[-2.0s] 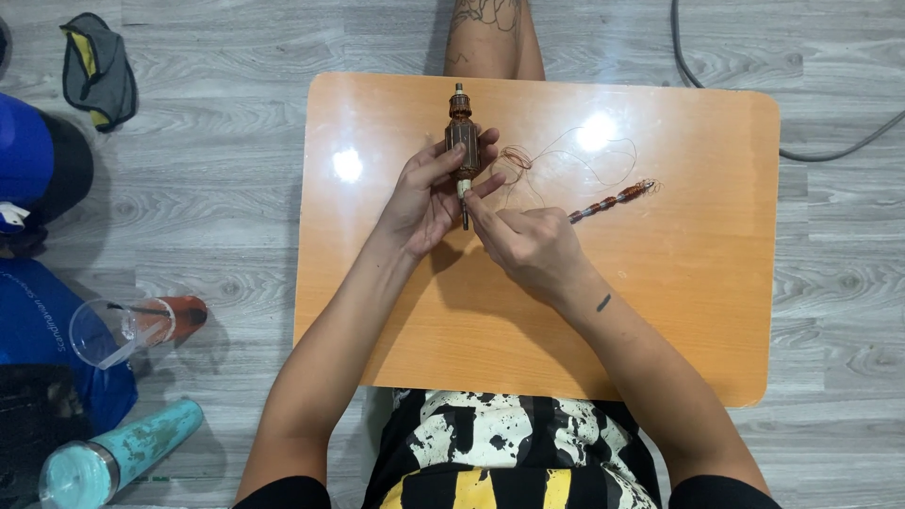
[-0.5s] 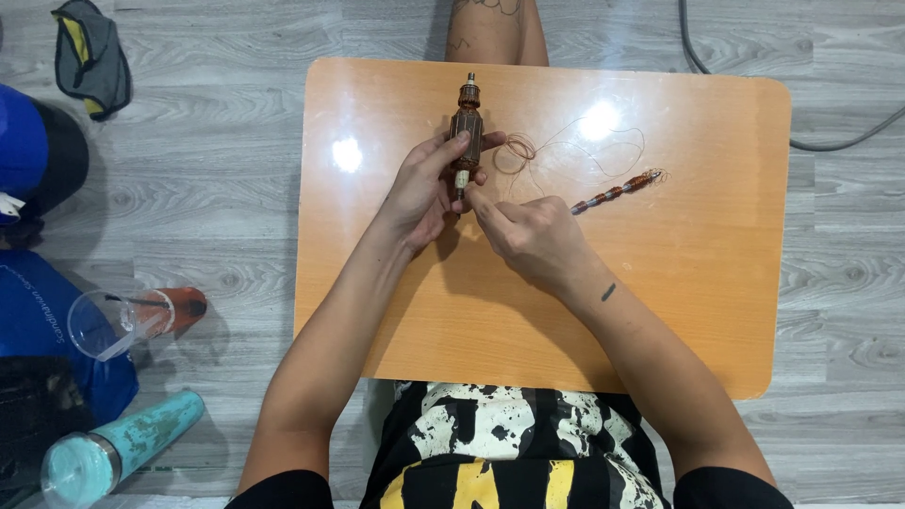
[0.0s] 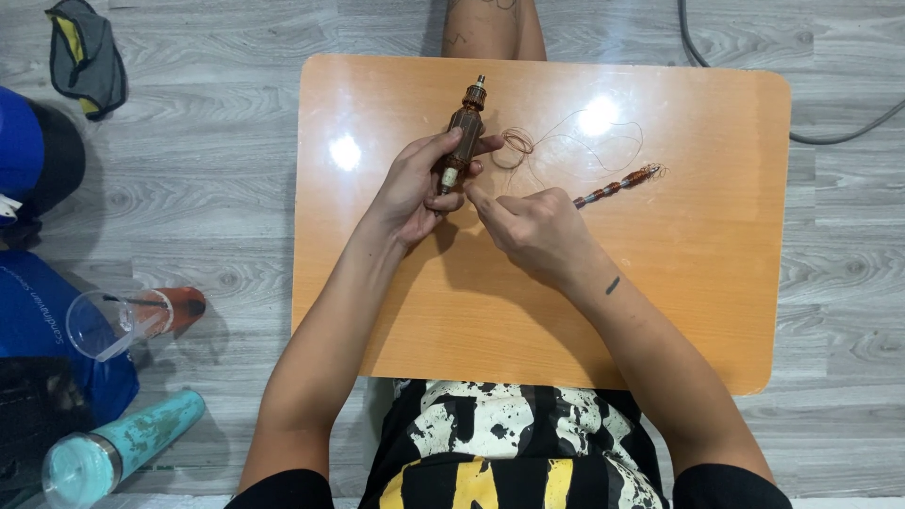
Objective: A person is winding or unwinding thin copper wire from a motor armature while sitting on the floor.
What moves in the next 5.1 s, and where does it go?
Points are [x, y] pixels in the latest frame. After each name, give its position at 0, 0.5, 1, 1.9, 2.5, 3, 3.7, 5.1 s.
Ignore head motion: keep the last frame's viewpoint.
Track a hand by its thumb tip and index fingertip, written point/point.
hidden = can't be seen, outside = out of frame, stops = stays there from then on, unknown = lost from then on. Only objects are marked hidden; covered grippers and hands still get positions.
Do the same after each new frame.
motor armature: [462, 136] [462, 137] [461, 137] [463, 137] [469, 145] [472, 151] [475, 158] [458, 124]
thin copper wire with looped coil: [523, 148] [522, 152] [522, 153] [518, 148] [516, 145] [518, 150] [519, 164] [526, 167]
left hand: [454, 131]/[478, 131] [456, 132]/[478, 135] [458, 125]/[473, 141] [455, 124]/[470, 139] [458, 131]/[476, 145] [455, 134]/[479, 155] [449, 169]/[487, 159] [438, 118]/[474, 107]
right hand: [492, 200]/[461, 175] [500, 196]/[467, 174] [499, 195]/[468, 179] [506, 163]/[491, 160] [511, 161]/[496, 158] [506, 166]/[495, 161] [519, 157]/[507, 152] [528, 149]/[518, 143]

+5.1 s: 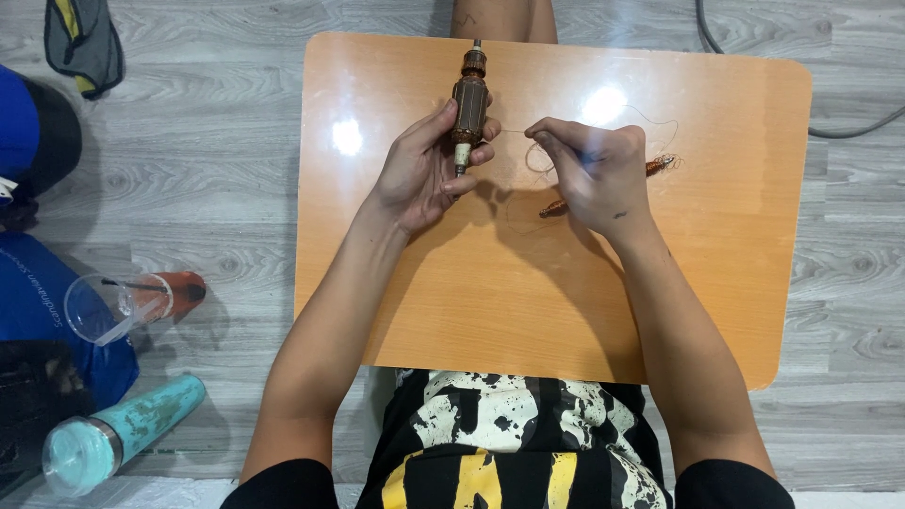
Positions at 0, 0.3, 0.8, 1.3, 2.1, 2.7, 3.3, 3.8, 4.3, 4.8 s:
motor armature: [470, 109] [461, 104] [458, 103] [454, 101] [458, 103] [455, 103] [454, 105] [466, 113] [481, 131] [480, 130]
thin copper wire with looped coil: [539, 156] [541, 157] [543, 159] [537, 173] [555, 162] [545, 170] [545, 171] [555, 151] [557, 127] [557, 132]
left hand: [449, 102]/[487, 92] [445, 101]/[481, 83] [444, 120]/[480, 86] [437, 119]/[474, 81] [448, 128]/[481, 82] [446, 137]/[478, 80] [446, 139]/[476, 76] [462, 153]/[486, 85] [472, 170]/[498, 112] [475, 167]/[499, 109]
right hand: [541, 137]/[532, 130] [541, 141]/[528, 133] [540, 139]/[528, 130] [537, 156]/[526, 148] [555, 139]/[542, 132] [548, 141]/[540, 130] [551, 144]/[542, 133] [531, 158]/[529, 109] [517, 161]/[513, 157] [517, 167]/[509, 170]

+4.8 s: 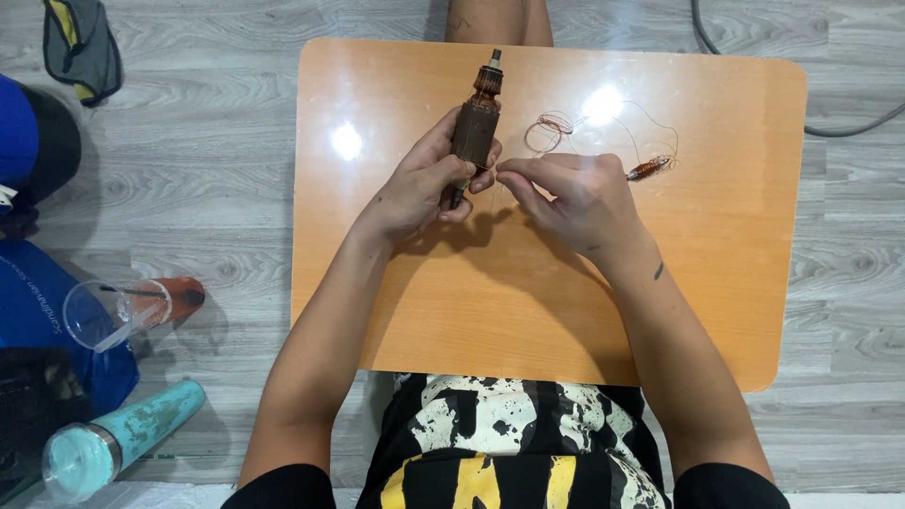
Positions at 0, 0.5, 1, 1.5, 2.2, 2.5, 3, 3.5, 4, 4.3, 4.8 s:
motor armature: [474, 133] [466, 128] [459, 120] [460, 118] [464, 120] [465, 121] [464, 119] [464, 121] [457, 118] [450, 115] [463, 121]
thin copper wire with looped coil: [550, 134] [548, 134] [537, 141] [534, 147] [533, 144] [533, 144] [535, 145] [535, 147] [541, 155] [547, 157] [547, 129]
left hand: [469, 171]/[492, 111] [466, 165]/[483, 100] [466, 128]/[473, 94] [457, 122]/[470, 88] [452, 133]/[480, 94] [456, 132]/[480, 97] [449, 146]/[476, 93] [474, 138]/[478, 99] [466, 132]/[470, 94] [452, 124]/[464, 94] [467, 129]/[479, 101]
right hand: [511, 170]/[503, 174] [495, 182]/[496, 189] [476, 196]/[485, 211] [468, 204]/[473, 206] [473, 219]/[471, 204] [461, 218]/[474, 209] [469, 219]/[469, 201] [470, 218]/[478, 206] [477, 230]/[481, 208] [475, 221]/[493, 206] [488, 176]/[493, 166]

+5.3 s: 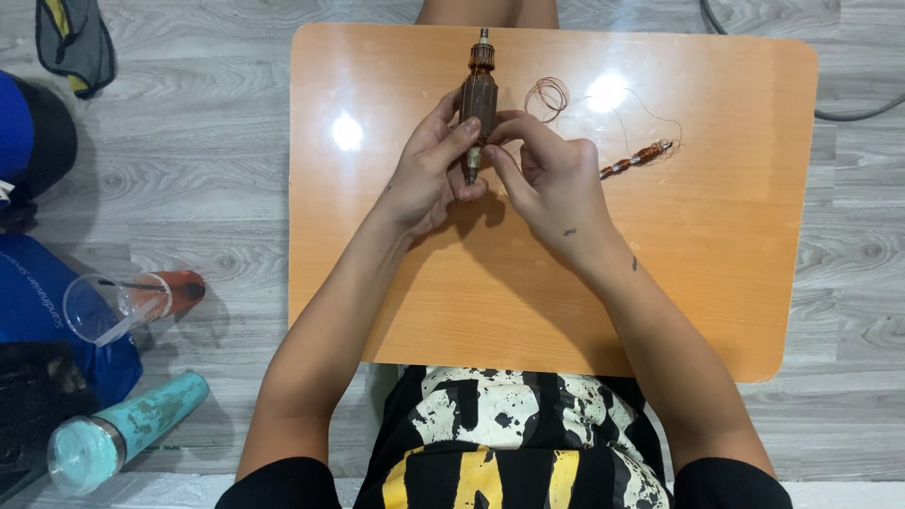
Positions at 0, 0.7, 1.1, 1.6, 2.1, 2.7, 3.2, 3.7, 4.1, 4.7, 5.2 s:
motor armature: [478, 107] [491, 115] [493, 113] [497, 117] [497, 120] [495, 121] stops
left hand: [477, 123]/[487, 86] [487, 124]/[500, 117] [484, 123]/[500, 113] [485, 123]/[501, 117] [479, 111]/[504, 116] [478, 146]/[498, 121] [475, 155]/[508, 115] [473, 158]/[511, 115] [475, 154]/[509, 118] [470, 158]/[508, 117] [472, 165]/[509, 113]
right hand: [491, 155]/[493, 144] [513, 140]/[504, 140] [517, 135]/[507, 138] [521, 138]/[493, 137] [518, 142]/[493, 143] [516, 146]/[494, 148] [514, 153]/[492, 154] stops

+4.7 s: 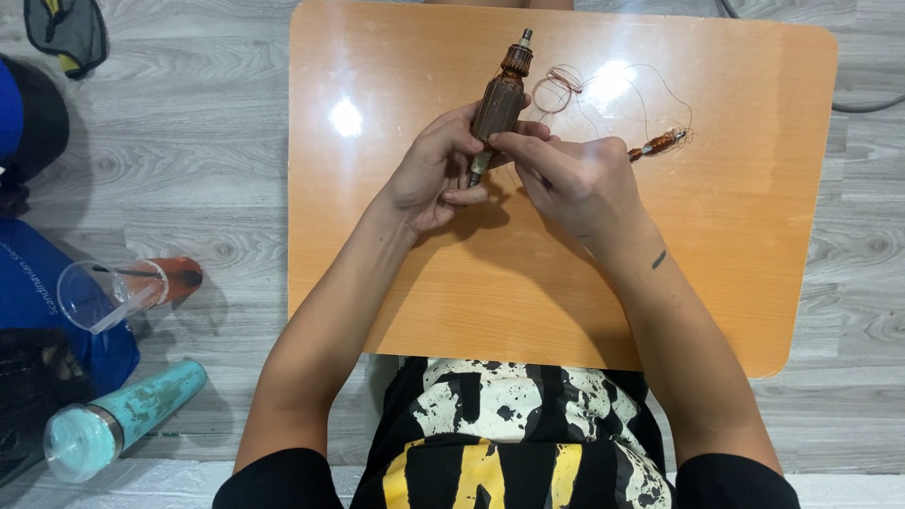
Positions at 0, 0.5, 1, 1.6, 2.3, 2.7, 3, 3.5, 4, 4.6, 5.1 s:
motor armature: [499, 109] [499, 108] [498, 109] [497, 109] [493, 116] [492, 125] [494, 126] [500, 131] [499, 139] [499, 143] [499, 147]
thin copper wire with looped coil: [560, 91] [559, 91] [558, 92] [558, 93] [556, 92] [559, 90] [562, 90] [582, 92] [573, 126] [563, 139] [563, 140]
left hand: [478, 144]/[518, 101] [480, 152]/[519, 98] [483, 159]/[518, 100] [481, 146]/[520, 101] [476, 159]/[504, 91] [476, 162]/[512, 94] [478, 163]/[516, 104] [483, 161]/[521, 111] [478, 171]/[516, 116] [477, 175]/[519, 130] [475, 177]/[520, 138]
right hand: [523, 143]/[497, 141] [523, 143]/[498, 141] [521, 145]/[496, 142] [524, 146]/[500, 143] [513, 152]/[522, 148] [524, 141]/[533, 136] [527, 131]/[537, 129] [539, 121]/[553, 115] [557, 111]/[566, 111] [568, 104]/[575, 106] [570, 100]/[576, 102]

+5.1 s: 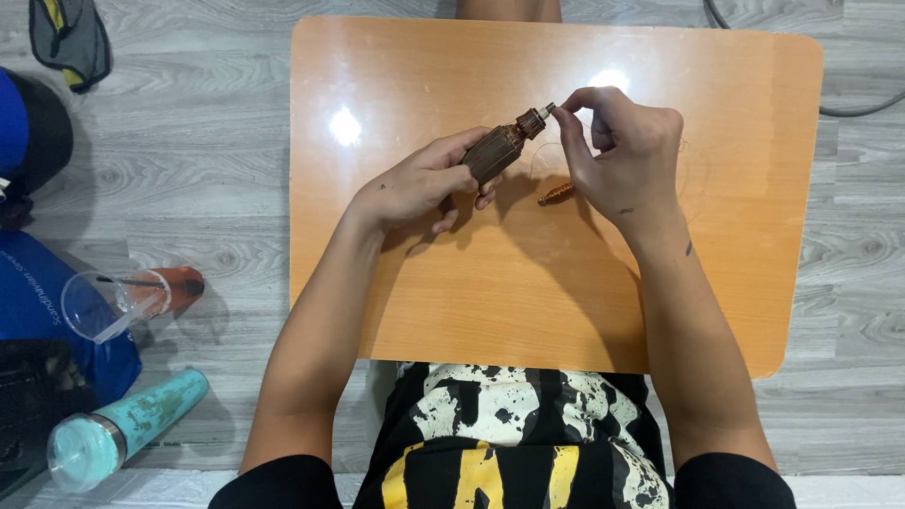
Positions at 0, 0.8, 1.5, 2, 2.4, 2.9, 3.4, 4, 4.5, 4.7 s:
left hand: [469, 184]/[512, 145] [455, 182]/[516, 145] [450, 185]/[508, 152] [462, 155]/[514, 151] [481, 139]/[516, 154] [485, 173]/[518, 166] [487, 160]/[524, 154] [491, 154]/[516, 154] stops
right hand: [560, 108]/[566, 110] [564, 108]/[556, 83] [567, 106]/[547, 97] [565, 104]/[553, 92] [573, 100]/[557, 99] [566, 103]/[553, 102] [565, 103]/[558, 90] [567, 99]/[558, 91] [563, 94]/[565, 81] [566, 97]/[561, 89]

